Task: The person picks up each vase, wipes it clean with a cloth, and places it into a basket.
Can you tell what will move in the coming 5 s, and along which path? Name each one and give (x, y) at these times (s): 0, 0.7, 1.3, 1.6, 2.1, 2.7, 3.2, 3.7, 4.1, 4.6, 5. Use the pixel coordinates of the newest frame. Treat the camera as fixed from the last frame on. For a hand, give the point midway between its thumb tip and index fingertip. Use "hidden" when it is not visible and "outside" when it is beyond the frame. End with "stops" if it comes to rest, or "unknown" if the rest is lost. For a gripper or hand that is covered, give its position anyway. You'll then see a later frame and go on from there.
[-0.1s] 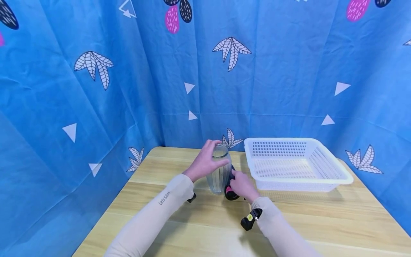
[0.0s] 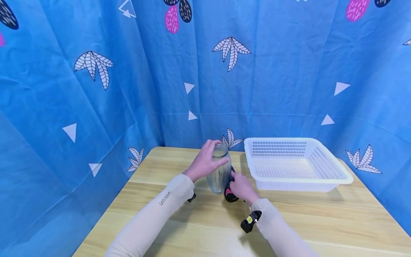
dark gray and pink cloth: (231, 186) (233, 164) (231, 187) (233, 186) (233, 165) (231, 180) (232, 185) (233, 165) (233, 175) (231, 186) (234, 172)
right hand: (229, 176) (230, 156) (228, 178) (230, 177) (231, 156) (229, 172) (230, 176) (231, 157) (231, 167) (229, 177) (231, 162)

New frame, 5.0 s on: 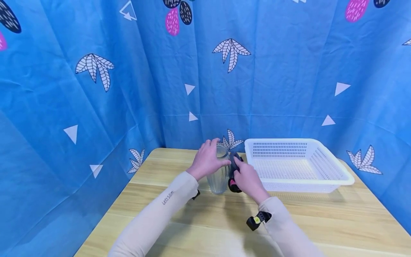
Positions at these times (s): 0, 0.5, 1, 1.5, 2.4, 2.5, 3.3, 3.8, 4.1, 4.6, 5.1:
dark gray and pink cloth: (234, 173) (233, 170) (231, 186) (232, 177) (232, 187) (232, 187) (231, 166) (231, 186) (233, 185) (232, 166) (231, 177)
right hand: (232, 163) (231, 161) (229, 178) (231, 168) (228, 181) (229, 180) (228, 158) (227, 183) (229, 175) (229, 158) (229, 171)

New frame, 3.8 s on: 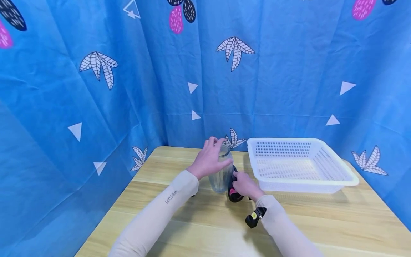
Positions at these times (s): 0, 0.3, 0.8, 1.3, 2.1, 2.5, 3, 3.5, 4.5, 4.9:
dark gray and pink cloth: (234, 186) (236, 184) (235, 165) (234, 176) (235, 179) (233, 163) (233, 180) (234, 186) (233, 180) (232, 187)
right hand: (230, 183) (232, 175) (232, 157) (232, 170) (232, 169) (230, 156) (231, 172) (232, 175) (231, 171) (231, 179)

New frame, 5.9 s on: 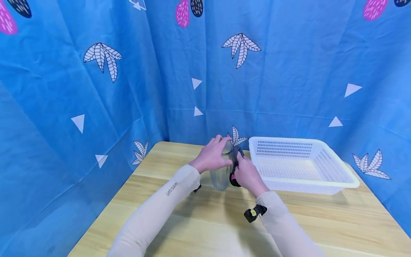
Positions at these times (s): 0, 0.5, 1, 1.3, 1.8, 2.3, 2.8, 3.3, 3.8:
dark gray and pink cloth: (236, 166) (235, 186) (237, 171) (237, 164) (234, 185) (234, 184) (236, 165) (233, 184) (236, 182)
right hand: (235, 158) (232, 179) (235, 162) (235, 156) (233, 177) (233, 174) (234, 159) (231, 178) (233, 173)

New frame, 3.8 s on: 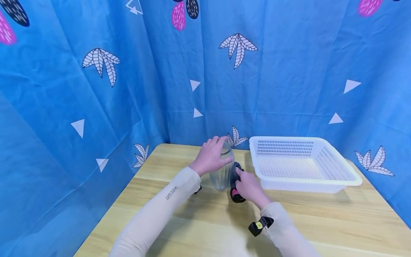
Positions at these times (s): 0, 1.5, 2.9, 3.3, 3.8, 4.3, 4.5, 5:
dark gray and pink cloth: (236, 183) (236, 184) (236, 186) (237, 174) (236, 171) (236, 186) (237, 184) (236, 164)
right hand: (234, 173) (234, 174) (234, 177) (235, 166) (234, 163) (233, 178) (234, 175) (233, 157)

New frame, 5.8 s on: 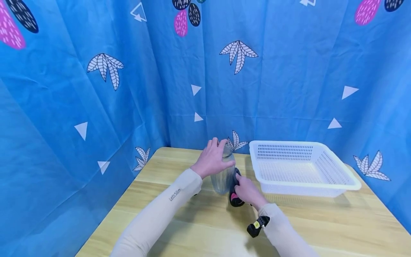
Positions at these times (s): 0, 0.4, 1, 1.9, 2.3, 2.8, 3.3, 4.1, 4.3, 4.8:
dark gray and pink cloth: (235, 188) (236, 180) (235, 172) (235, 179) (237, 166) (235, 187) (235, 184) (236, 172) (235, 184) (235, 186)
right hand: (233, 179) (234, 171) (234, 164) (233, 170) (234, 158) (233, 177) (234, 175) (234, 163) (234, 175) (234, 176)

